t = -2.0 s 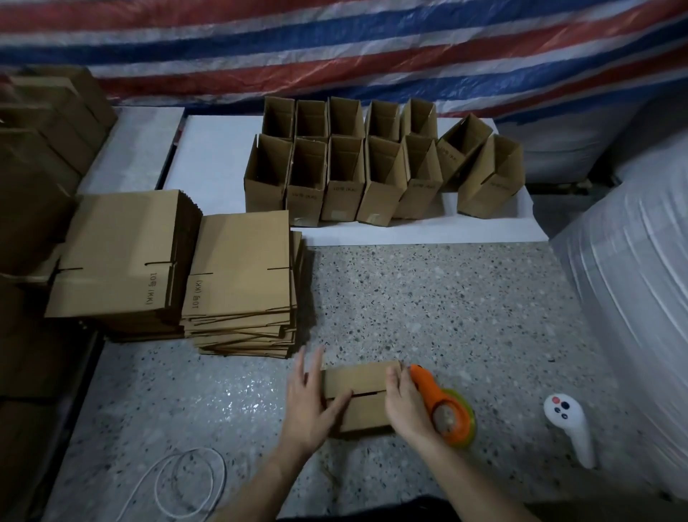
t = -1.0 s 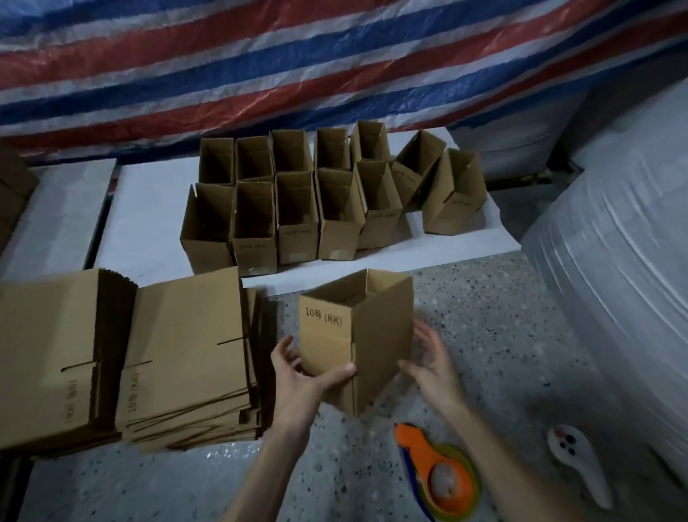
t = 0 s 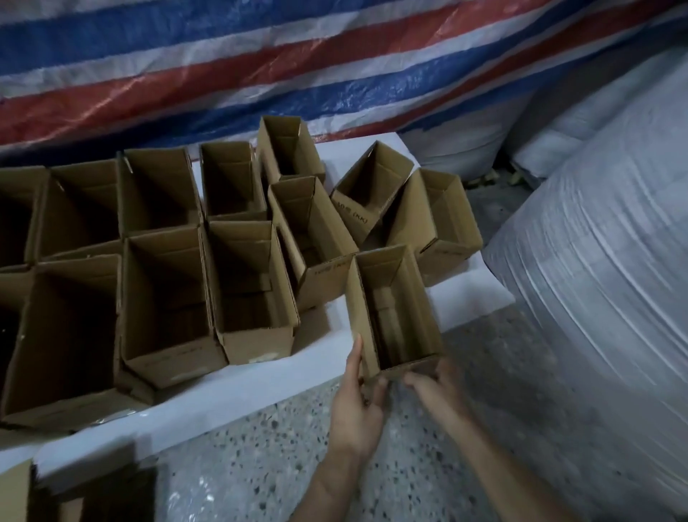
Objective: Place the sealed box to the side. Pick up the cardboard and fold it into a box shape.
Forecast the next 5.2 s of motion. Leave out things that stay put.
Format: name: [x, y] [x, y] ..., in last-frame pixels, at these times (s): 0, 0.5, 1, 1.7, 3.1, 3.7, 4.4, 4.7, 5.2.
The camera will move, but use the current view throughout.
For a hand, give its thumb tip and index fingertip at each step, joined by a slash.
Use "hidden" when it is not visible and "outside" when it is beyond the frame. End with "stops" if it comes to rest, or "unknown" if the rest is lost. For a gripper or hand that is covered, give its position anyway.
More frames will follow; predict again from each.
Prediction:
small brown cardboard box: [393, 314] [390, 279] [399, 301] [385, 265] [372, 283] stops
small brown cardboard box: [13, 495] [13, 495] [13, 495] [13, 495] [13, 495] outside outside outside outside
small brown cardboard box: [251, 288] [251, 288] [242, 289] [248, 321] [243, 336] stops
small brown cardboard box: [313, 239] [313, 239] [308, 224] [318, 264] [313, 289] stops
small brown cardboard box: [371, 190] [371, 190] [371, 190] [378, 175] [337, 183] stops
small brown cardboard box: [437, 223] [437, 223] [437, 223] [443, 201] [448, 224] stops
left hand: [382, 376]/[362, 331] [357, 304]/[350, 279] [298, 267]/[308, 249] [307, 309]/[313, 287] outside outside unknown
right hand: [398, 372]/[403, 351] [450, 315]/[455, 275] [372, 252]/[374, 189] [367, 218]/[372, 201] [384, 323]/[376, 289] outside unknown

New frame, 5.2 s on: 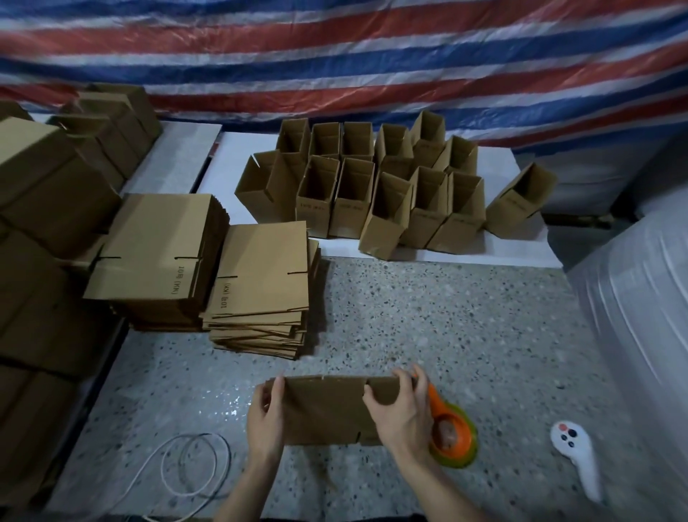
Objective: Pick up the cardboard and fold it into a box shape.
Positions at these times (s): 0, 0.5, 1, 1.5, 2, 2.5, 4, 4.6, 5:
small brown cardboard box: [339, 410] [330, 396] [338, 414] [339, 413] [338, 414] [340, 416] [338, 403] [338, 407] [336, 417]
left hand: [278, 377]/[285, 384] [274, 387]/[278, 386] [286, 415]/[296, 421] [281, 419]/[289, 422] [288, 415]/[290, 414] [315, 423]/[290, 417] [303, 441]/[308, 433] [311, 411]/[274, 363] [314, 416]/[298, 372]
right hand: [365, 391]/[388, 374] [364, 423]/[373, 356] [386, 389]/[384, 361] [366, 397]/[379, 385] [350, 406]/[374, 399] [373, 409]/[389, 407] [366, 425]/[368, 415] [364, 411]/[383, 350] [364, 415]/[359, 367]

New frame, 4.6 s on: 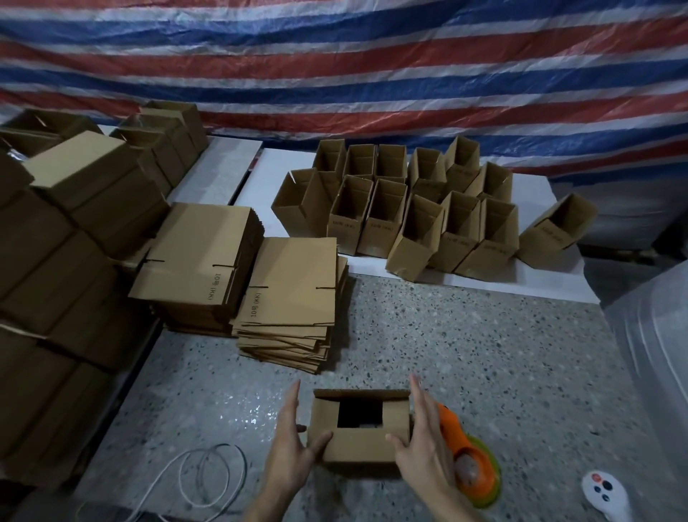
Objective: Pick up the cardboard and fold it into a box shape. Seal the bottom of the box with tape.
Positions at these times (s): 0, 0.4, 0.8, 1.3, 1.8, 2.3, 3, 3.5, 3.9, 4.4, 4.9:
small brown cardboard box: [360, 428] [357, 437] [359, 437] [367, 435] [367, 435] [364, 435] [353, 447] [355, 448] [361, 451] [386, 454] [382, 447]
orange and blue tape dispenser: [469, 457] [469, 457] [469, 457] [469, 457] [457, 443] [382, 400] [338, 419] [331, 413] [325, 416] [350, 417] [388, 422]
left hand: [331, 429]/[299, 377] [335, 434]/[322, 388] [329, 439]/[326, 415] [343, 470]/[317, 426] [343, 480]/[321, 415] [346, 468]/[323, 411] [310, 421]/[323, 413] [314, 437]/[320, 432] [307, 442]/[316, 434] [327, 449]/[330, 445] [338, 448]/[339, 457]
right hand: [384, 435]/[408, 374] [385, 440]/[383, 389] [387, 444]/[382, 419] [407, 442]/[399, 421] [438, 454]/[448, 448] [394, 391]/[412, 418] [349, 410]/[377, 419] [347, 407]/[373, 419] [340, 412]/[366, 419] [374, 413]/[396, 421] [400, 423]/[425, 432]

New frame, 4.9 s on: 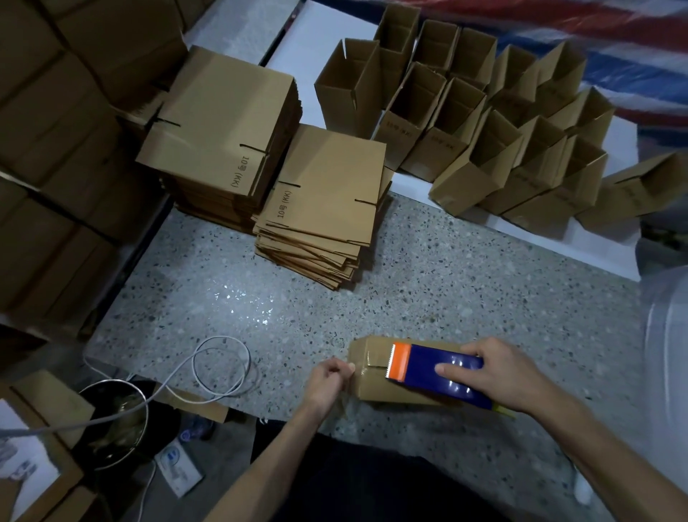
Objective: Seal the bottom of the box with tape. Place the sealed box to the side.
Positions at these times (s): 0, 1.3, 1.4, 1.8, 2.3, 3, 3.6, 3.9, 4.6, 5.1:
small brown cardboard box: [396, 376] [406, 386] [411, 386] [418, 374] [419, 373] [416, 374] [412, 379] [431, 330] [422, 235] [497, 259]
orange and blue tape dispenser: [442, 373] [438, 371] [447, 372] [554, 387] [499, 378] [475, 382] [471, 391] stops
left hand: [351, 367]/[351, 375] [383, 357]/[381, 330] [384, 359]/[383, 337] [386, 359]/[383, 340] [389, 356]/[384, 339] [382, 361]/[385, 342] [367, 331]/[394, 357] [434, 317]/[406, 318] [412, 246]/[394, 247] [469, 260]/[470, 262]
right hand: [435, 367]/[457, 379] [440, 363]/[467, 376] [451, 365]/[475, 378] [562, 384]/[596, 400] [493, 369]/[527, 382] [465, 393]/[477, 396] [464, 336]/[455, 352] [478, 351]/[476, 315] [418, 261]/[425, 255] [524, 295]/[520, 288]

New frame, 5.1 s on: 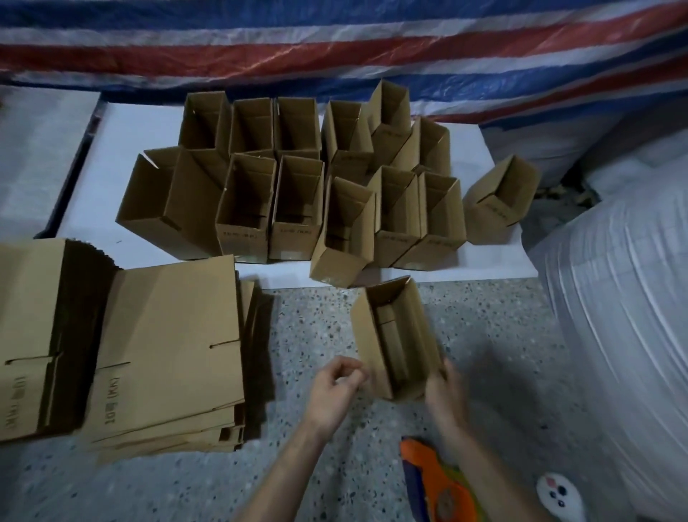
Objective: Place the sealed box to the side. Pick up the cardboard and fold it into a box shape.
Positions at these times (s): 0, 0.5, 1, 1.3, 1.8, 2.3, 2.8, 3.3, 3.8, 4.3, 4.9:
small brown cardboard box: [397, 339] [491, 280] [483, 236] [483, 213] stops
small brown cardboard box: [167, 347] [167, 347] [167, 347] [167, 347] [167, 347] [168, 346] [163, 353] [148, 353] [258, 504] outside outside
small brown cardboard box: [501, 198] [501, 198] [491, 166] [491, 150] stops
left hand: [362, 373]/[364, 371] [328, 374]/[334, 378] [339, 327]/[343, 330] [358, 279]/[364, 280] [296, 325]/[290, 302] [254, 411]/[219, 374] [249, 407]/[216, 367] [210, 395]/[207, 379] outside/[92, 505] [216, 516]/[220, 510] outside
right hand: [438, 372]/[433, 358] [528, 308]/[528, 300] [511, 252]/[514, 241] [494, 224]/[507, 223] [427, 299]/[434, 280] [354, 438]/[347, 434] [358, 473]/[352, 474] [389, 485]/[385, 491] [349, 495]/[404, 414] [315, 499]/[339, 472] outside/[340, 475]

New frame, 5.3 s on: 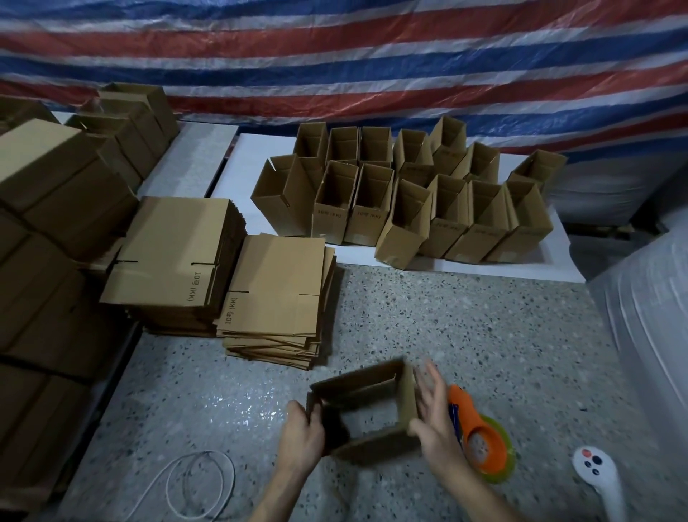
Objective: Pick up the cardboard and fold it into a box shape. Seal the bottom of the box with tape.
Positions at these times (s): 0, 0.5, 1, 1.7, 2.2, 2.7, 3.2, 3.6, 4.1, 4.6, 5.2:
small brown cardboard box: [363, 411] [387, 416] [364, 429] [364, 429] [367, 428] [367, 427] [363, 427] [363, 426] [365, 420] [371, 422] [376, 399]
left hand: [315, 401]/[311, 414] [332, 422]/[336, 412] [316, 402]/[312, 410] [318, 426]/[318, 418] [344, 429]/[317, 426] [343, 425]/[315, 398] [334, 447]/[322, 391] [346, 459]/[324, 395] [347, 446]/[324, 372] [346, 430]/[335, 377] [346, 415]/[343, 376]
right hand: [405, 423]/[416, 363] [404, 381]/[432, 354] [401, 409]/[404, 376] [379, 419]/[405, 392] [396, 425]/[415, 422] [396, 476]/[398, 419] [391, 456]/[397, 415] [394, 438]/[399, 417] [387, 428]/[402, 366] [390, 430]/[398, 383] [398, 404]/[401, 383]

